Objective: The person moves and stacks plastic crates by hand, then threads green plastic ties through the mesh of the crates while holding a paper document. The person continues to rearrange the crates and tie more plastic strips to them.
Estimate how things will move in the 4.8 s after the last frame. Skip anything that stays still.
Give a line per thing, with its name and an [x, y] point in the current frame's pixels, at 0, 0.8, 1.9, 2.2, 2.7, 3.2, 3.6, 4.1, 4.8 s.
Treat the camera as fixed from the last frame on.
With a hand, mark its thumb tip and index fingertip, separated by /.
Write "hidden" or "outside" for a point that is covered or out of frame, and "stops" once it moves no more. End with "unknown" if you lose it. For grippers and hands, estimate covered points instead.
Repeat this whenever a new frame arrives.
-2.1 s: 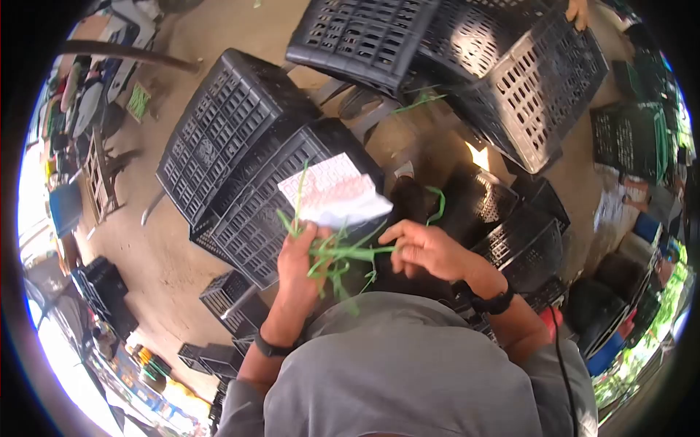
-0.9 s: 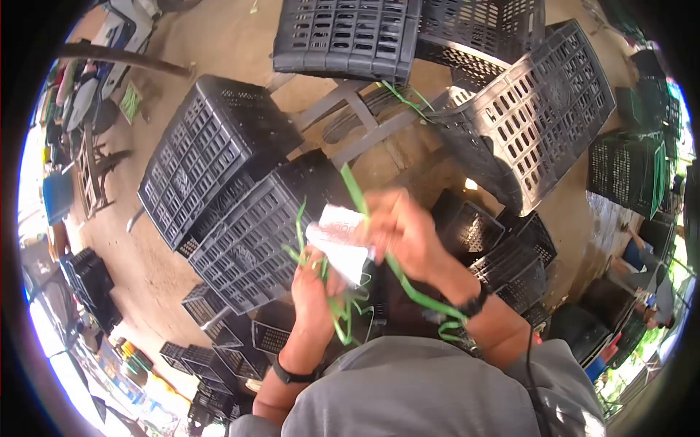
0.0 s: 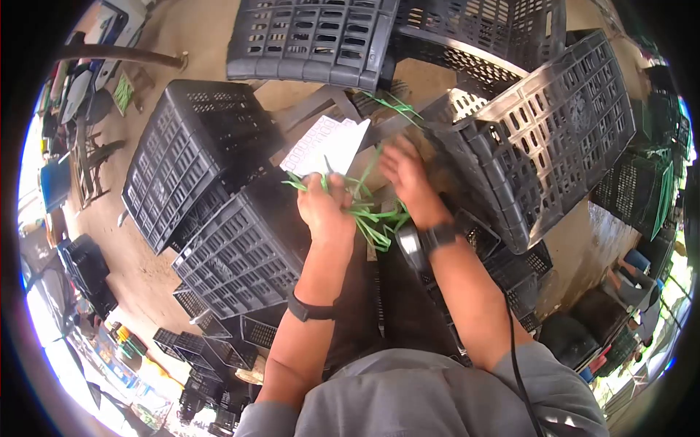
white paper sheet with red labels: [326, 149] [350, 156] [373, 166] [379, 155] [382, 153] [371, 168] [380, 151] [382, 160] [388, 184]
bunch of green plastic ties: [359, 208] [326, 175] [357, 142] [366, 144] [368, 146] [353, 161] [368, 147] [369, 152] [366, 172]
left hand: [312, 176]/[320, 175] [338, 142]/[325, 129] [373, 123]/[366, 121] [380, 116]/[379, 108] [382, 110]/[383, 108] [358, 138]/[352, 140] [379, 117]/[382, 114] [377, 124]/[373, 121] [374, 148]/[370, 147]
right hand: [389, 145]/[392, 138] [390, 113]/[385, 111] [402, 110]/[394, 106] [399, 111]/[392, 110] [393, 116]/[388, 114] [395, 117]/[387, 114] [389, 120]/[385, 117] stops

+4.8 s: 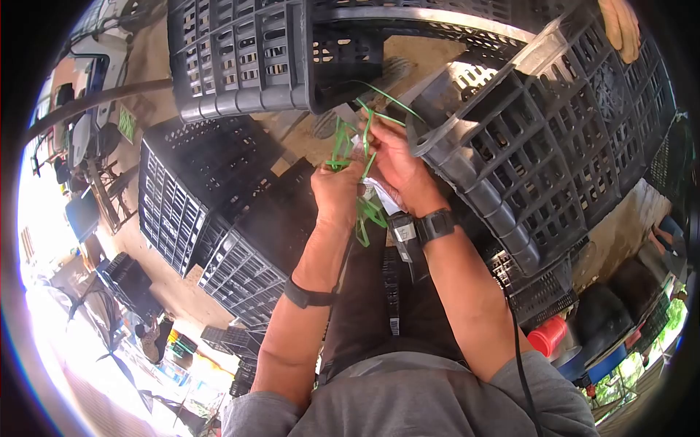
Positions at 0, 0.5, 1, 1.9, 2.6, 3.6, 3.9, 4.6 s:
white paper sheet with red labels: [383, 197] [389, 209] [372, 237] outside outside outside hidden hidden
bunch of green plastic ties: [355, 186] [364, 215] [343, 259] outside outside outside outside hidden
single green plastic tie: [377, 114] [380, 112] [434, 178] hidden hidden hidden hidden hidden
left hand: [361, 157]/[357, 156] [376, 186]/[371, 185] [346, 240]/[349, 232] outside outside outside outside unknown
right hand: [379, 123]/[366, 116] [375, 124]/[368, 118] [427, 276]/[431, 283] unknown

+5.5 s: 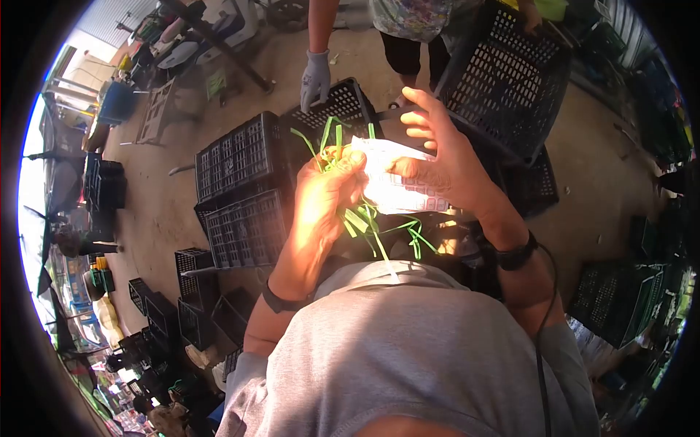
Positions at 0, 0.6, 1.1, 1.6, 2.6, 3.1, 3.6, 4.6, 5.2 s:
white paper sheet with red labels: [399, 177] [404, 164] [374, 170] [398, 214] [324, 282] [280, 281] [257, 320] [159, 209] [235, 194]
bunch of green plastic ties: [350, 191] [339, 207] [342, 202] [352, 226] [298, 268] [251, 283] [233, 326] [153, 217] [218, 191]
black plastic crate: [246, 229] [246, 229] [246, 229] [246, 229] [246, 229] [246, 229] [246, 229] [212, 252] [237, 343]
left hand: [360, 152]/[357, 157] [362, 180]/[363, 183] [360, 186]/[363, 180] [362, 209]/[364, 212] [302, 270]/[303, 268] [259, 278]/[261, 275] [241, 328]/[241, 325] [154, 213]/[156, 211] [225, 198]/[225, 195]
right hand: [401, 152]/[410, 101] [425, 115]/[421, 97] [379, 190]/[382, 183] [506, 218]/[503, 216] [436, 209]/[448, 203] [369, 246]/[369, 238] [242, 227]/[240, 210] [217, 231]/[223, 229] [250, 342]/[262, 352]

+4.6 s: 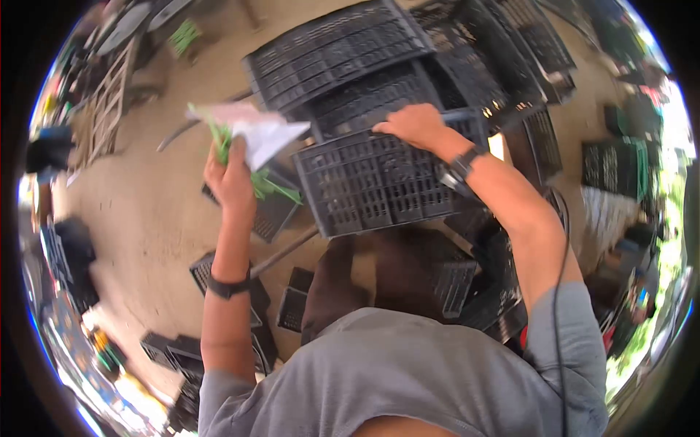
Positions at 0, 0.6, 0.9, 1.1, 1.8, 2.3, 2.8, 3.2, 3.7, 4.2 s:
white paper sheet with red labels: [254, 128] [399, 79] [419, 78] [422, 82] [354, 123] [250, 162] [259, 153] [247, 173] [363, 139] [502, 160]
bunch of green plastic ties: [235, 155] [373, 77] [388, 76] [384, 84] [334, 143] [245, 198] [256, 196] [252, 215] [329, 212] [442, 222]
black plastic crate: [388, 177] [462, 288] [493, 323] [492, 330] [525, 331] stops
black plastic crate: [370, 104] [370, 104] [370, 104] [370, 104] [370, 104] [419, 188] [677, 195] [520, 44] [504, 25] [504, 25]
left hand: [238, 142]/[239, 137] [389, 86]/[377, 84] [405, 96]/[396, 89] [407, 102]/[399, 98] [336, 134]/[333, 130] [241, 178]/[243, 178] [251, 176]/[255, 176] [238, 197]/[241, 199] [331, 180]/[334, 174] [458, 212]/[463, 203]
right hand: [391, 137]/[394, 134] [476, 279]/[485, 284] [512, 324]/[518, 331] [517, 348]/[520, 356] [493, 266]/[506, 260] [497, 222]/[506, 219] [679, 172]/[686, 167] [495, 106]/[498, 102] [495, 137]/[487, 130] [483, 225]/[514, 203]

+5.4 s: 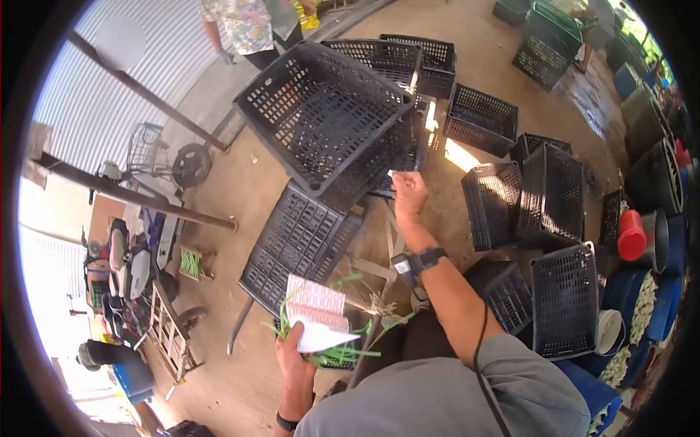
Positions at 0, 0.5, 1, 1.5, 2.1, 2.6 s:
white paper sheet with red labels: [318, 315] [305, 341] [327, 328] [454, 248] [566, 144] [556, 79]
bunch of green plastic ties: [312, 344] [303, 364] [320, 348] [451, 252] [559, 131] [525, 57]
left hand: [298, 325]/[298, 318] [288, 348]/[287, 345] [315, 335]/[319, 330] unknown
right hand: [392, 173]/[396, 178] [372, 161]/[374, 158] [363, 193]/[368, 164] unknown

